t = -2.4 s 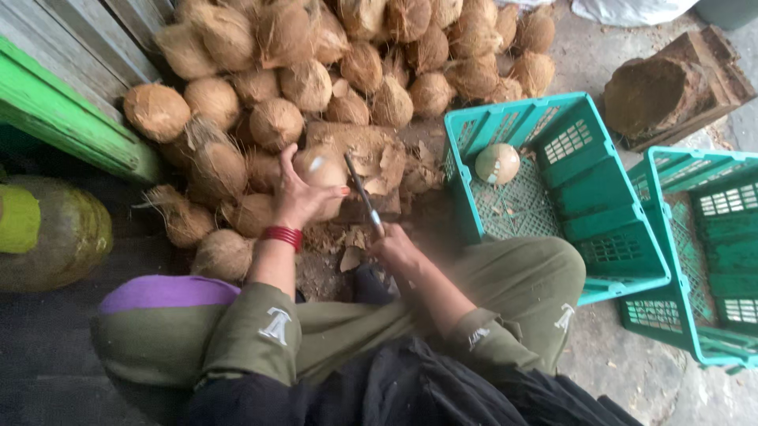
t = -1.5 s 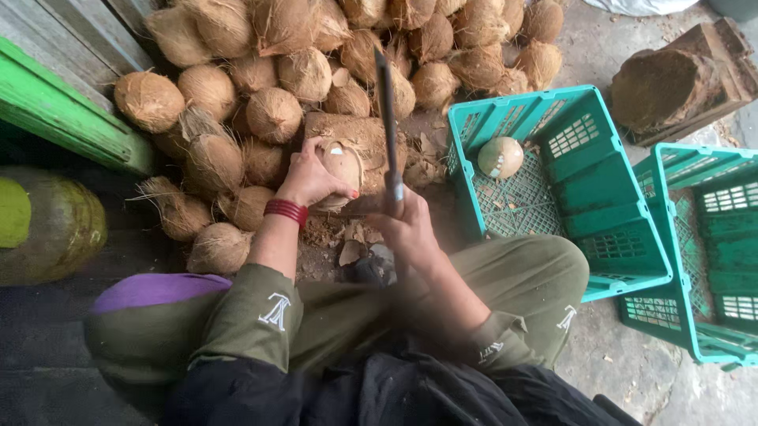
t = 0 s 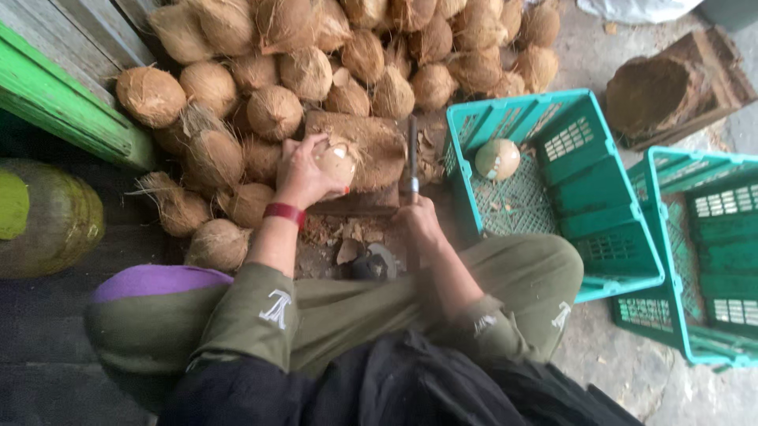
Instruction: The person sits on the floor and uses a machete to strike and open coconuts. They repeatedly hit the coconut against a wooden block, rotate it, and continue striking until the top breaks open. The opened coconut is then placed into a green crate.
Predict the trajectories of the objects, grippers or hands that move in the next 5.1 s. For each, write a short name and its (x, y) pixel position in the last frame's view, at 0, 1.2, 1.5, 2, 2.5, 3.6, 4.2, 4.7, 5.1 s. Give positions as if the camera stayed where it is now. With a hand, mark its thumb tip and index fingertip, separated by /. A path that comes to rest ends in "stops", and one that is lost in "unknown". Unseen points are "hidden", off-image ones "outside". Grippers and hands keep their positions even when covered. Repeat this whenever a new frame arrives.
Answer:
pale dehusked coconut: (333, 163) (334, 161) (334, 164) (344, 160) (310, 166) (342, 163) (326, 165) stops
machete with wooden handle: (412, 186) (378, 199) (403, 191) (387, 195) (396, 196) (395, 202) (377, 209) (376, 200) (360, 205)
left hand: (347, 189)/(322, 138) (347, 190)/(324, 130) (339, 195)/(325, 132) (350, 191)/(344, 124) (328, 190)/(303, 134) (365, 185)/(343, 137) (342, 183)/(307, 142) (347, 186)/(319, 143) (349, 188)/(302, 129)
right hand: (391, 215)/(394, 212) (371, 224)/(377, 209) (389, 218)/(389, 211) (376, 226)/(375, 217) (382, 223)/(388, 221) (378, 222)/(378, 208) (367, 237)/(373, 233) (361, 232)/(366, 223) (356, 231)/(356, 211)

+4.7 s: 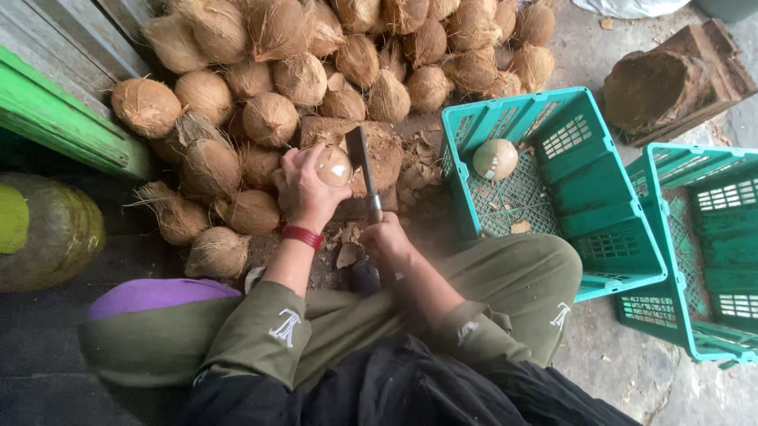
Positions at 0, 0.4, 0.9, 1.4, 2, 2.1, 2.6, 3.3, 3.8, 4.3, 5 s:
pale dehusked coconut: (327, 169) (326, 165) (331, 168) (333, 166) (327, 168) (327, 166) (321, 171) (303, 174) (328, 165) (330, 166) (319, 165)
machete with wooden handle: (374, 204) (359, 208) (379, 206) (388, 195) (375, 212) (374, 206) (374, 201) (355, 212) (373, 202) (390, 190) (378, 186)
left hand: (345, 191)/(316, 148) (347, 192)/(298, 134) (350, 198)/(319, 139) (347, 198)/(330, 140) (342, 195)/(311, 138) (346, 192)/(308, 138) (338, 194)/(308, 147) (328, 193)/(283, 158) (354, 191)/(303, 136) (345, 191)/(314, 135) (341, 191)/(301, 138)
right hand: (360, 236)/(365, 227) (355, 235)/(355, 215) (366, 228)/(371, 222) (372, 217)/(376, 205) (365, 238)/(372, 234) (365, 237)/(371, 232) (360, 232)/(366, 228) (351, 240)/(355, 234) (370, 228)/(369, 212) (372, 227)/(382, 221) (365, 227)/(374, 217)

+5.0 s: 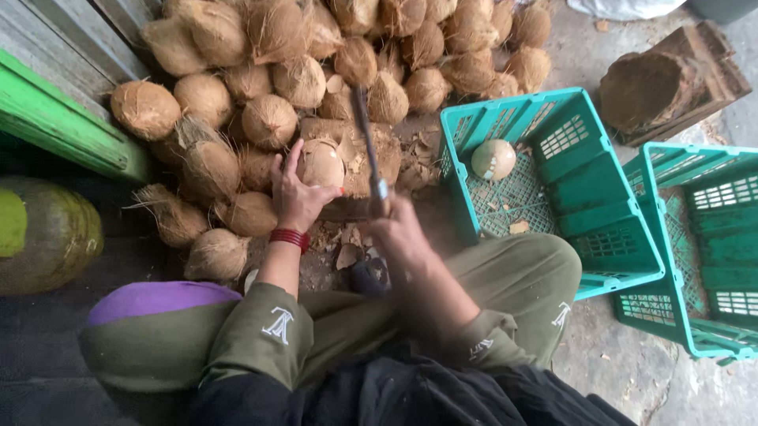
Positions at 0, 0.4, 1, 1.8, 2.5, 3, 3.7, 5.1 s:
pale dehusked coconut: (319, 167) (309, 169) (339, 173) (331, 171) (327, 178) (324, 169) (318, 162) (317, 161)
machete with wooden handle: (378, 187) (375, 208) (395, 204) (377, 206) (386, 205) (369, 202) (364, 207) (385, 201)
left hand: (341, 192)/(300, 140) (333, 188)/(295, 145) (351, 196)/(335, 153) (342, 195)/(328, 152) (335, 205)/(324, 156) (344, 190)/(308, 134) (340, 190)/(312, 132) (333, 183)/(302, 130)
right hand: (365, 228)/(373, 218) (363, 241)/(370, 237) (375, 225)/(380, 216) (366, 238)/(371, 233) (374, 236)/(381, 236) (366, 237)/(369, 224) (358, 232)/(361, 217) (377, 231)/(383, 228)

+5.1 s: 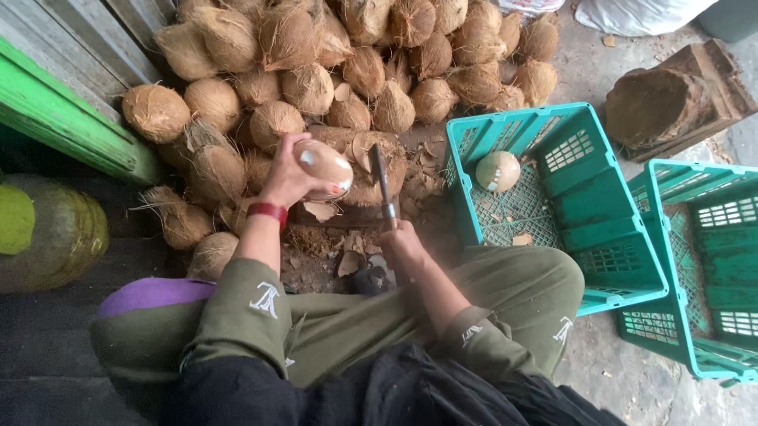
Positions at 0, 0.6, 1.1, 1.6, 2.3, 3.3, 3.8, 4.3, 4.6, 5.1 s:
pale dehusked coconut: (322, 168) (333, 178) (324, 181) (341, 182) (357, 180) (327, 177) (335, 177) (331, 181) (336, 184) (324, 187)
machete with wooden handle: (388, 209) (382, 212) (384, 215) (387, 208) (411, 207) (381, 206) (380, 202) (380, 217) (383, 203) (371, 211)
left hand: (337, 190)/(309, 137) (353, 205)/(324, 145) (354, 196)/(318, 153) (370, 206)/(334, 144) (375, 209)/(360, 155) (345, 198)/(315, 147) (348, 205)/(334, 143) (340, 215)/(323, 145) (344, 220)/(334, 148) (329, 214)/(323, 159)
right hand: (379, 239)/(385, 236) (370, 241)/(377, 233) (374, 243)/(373, 237) (376, 238)/(376, 226) (388, 241)/(402, 234) (362, 232)/(372, 229) (372, 234)/(377, 221) (370, 248)/(376, 243) (370, 237)/(376, 226) (365, 246)/(372, 238)

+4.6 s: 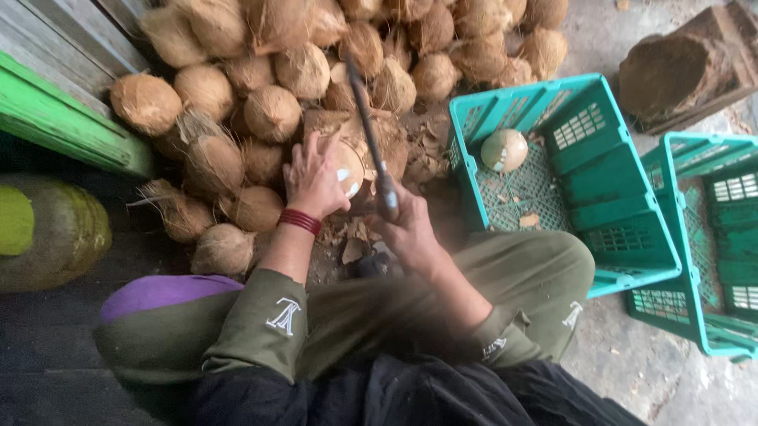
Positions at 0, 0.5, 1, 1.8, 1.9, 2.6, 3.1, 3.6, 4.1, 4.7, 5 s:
pale dehusked coconut: (338, 170) (325, 174) (314, 171) (339, 166) (335, 163) (327, 160) (317, 159) (333, 163) (341, 162) (337, 162) (300, 168)
machete with wooden handle: (386, 189) (374, 199) (379, 205) (396, 198) (390, 207) (377, 197) (388, 193) (377, 189) (384, 190) (396, 199) (398, 191)
left hand: (346, 207)/(334, 133) (332, 202)/(323, 145) (337, 197)/(303, 140) (363, 196)/(335, 132) (357, 195)/(329, 129) (337, 185)/(332, 127) (345, 186)/(311, 131) (355, 190)/(327, 132) (365, 185)/(343, 135) (356, 195)/(334, 136) (308, 181)/(283, 147)
right hand: (374, 225)/(380, 213) (369, 234)/(375, 225) (372, 238)/(377, 231) (382, 232)/(387, 222) (377, 236)/(385, 230) (373, 233)/(377, 225) (381, 226)/(386, 224) (373, 227)/(377, 215) (374, 228)/(382, 223) (381, 227)/(388, 222) (383, 221)/(390, 216)

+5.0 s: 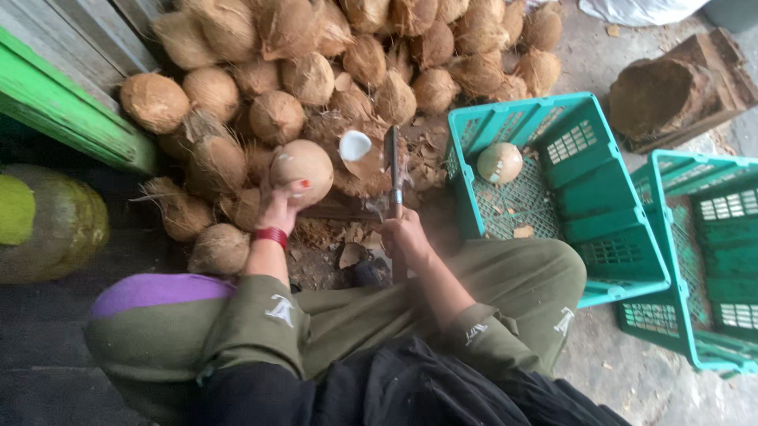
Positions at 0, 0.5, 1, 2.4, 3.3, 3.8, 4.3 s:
pale dehusked coconut: (301, 172) (299, 166) (300, 166) (351, 170) (484, 139) (477, 167) (477, 168)
left hand: (308, 184)/(285, 150) (255, 172)/(295, 154) (254, 173)/(301, 153) (308, 159)/(350, 152) (349, 174)/(340, 160) (333, 174)/(321, 159) (349, 175)/(324, 166)
right hand: (380, 226)/(387, 222) (396, 214)/(410, 198) (352, 249)/(350, 239) (348, 205)/(381, 146) (491, 130)/(511, 122) (469, 144)/(493, 139) (473, 146)/(487, 141)

